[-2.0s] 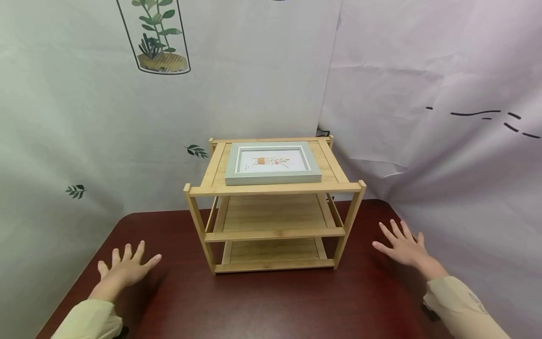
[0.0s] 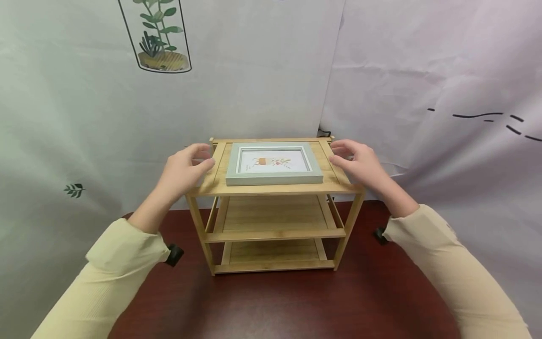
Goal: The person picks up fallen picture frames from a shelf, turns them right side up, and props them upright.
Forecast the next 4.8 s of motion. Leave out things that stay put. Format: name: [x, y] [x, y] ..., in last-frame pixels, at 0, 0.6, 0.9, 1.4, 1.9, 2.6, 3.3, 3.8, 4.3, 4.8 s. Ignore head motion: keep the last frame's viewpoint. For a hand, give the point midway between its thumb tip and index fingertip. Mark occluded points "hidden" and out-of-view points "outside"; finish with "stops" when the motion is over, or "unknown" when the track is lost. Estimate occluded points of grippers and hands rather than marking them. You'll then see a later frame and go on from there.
pale green picture frame: [274, 162] [274, 162] [273, 162] [273, 162] [274, 150] [276, 142] [278, 145] [279, 138] [284, 124] [280, 119]
left hand: [206, 152] [226, 157] [227, 159] [229, 158] [229, 149] [226, 142] [223, 147] [220, 137] [220, 127] [230, 117]
right hand: [328, 151] [312, 155] [309, 156] [309, 155] [312, 142] [321, 137] [323, 145] [328, 130] [334, 98] [322, 86]

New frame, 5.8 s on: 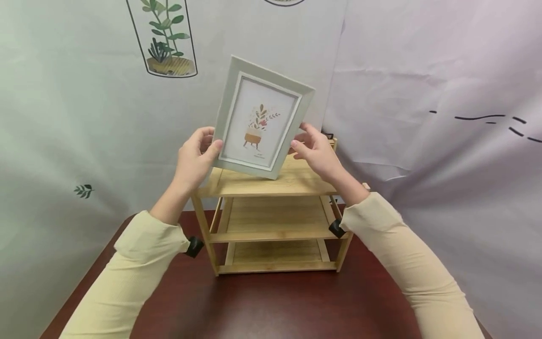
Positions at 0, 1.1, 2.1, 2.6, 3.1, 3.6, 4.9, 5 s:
pale green picture frame: [262, 120] [265, 131] [276, 128] stops
left hand: [214, 134] [237, 159] [255, 160] [254, 161] [255, 161] [255, 160] [238, 154] [236, 150]
right hand: [290, 130] [297, 124] [302, 111] [266, 79] [240, 85] [242, 88] [237, 87] [235, 87]

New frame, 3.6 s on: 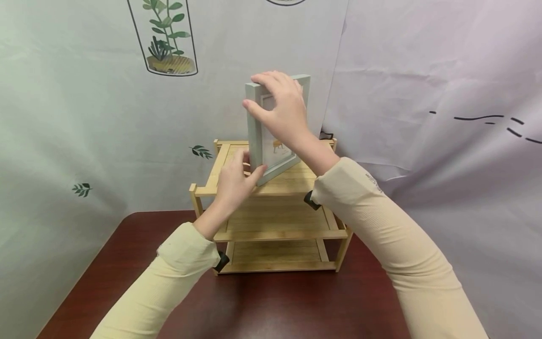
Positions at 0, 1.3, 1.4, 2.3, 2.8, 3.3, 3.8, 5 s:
pale green picture frame: [277, 128] [274, 128] [273, 127] [260, 128] [258, 129] [258, 129] [258, 129] [266, 129]
left hand: [256, 160] [238, 153] [236, 150] [223, 143] [223, 145] [218, 139] [228, 135] [231, 137]
right hand: [243, 87] [238, 86] [236, 86] [217, 91] [214, 92] [238, 81] [273, 109] [295, 129]

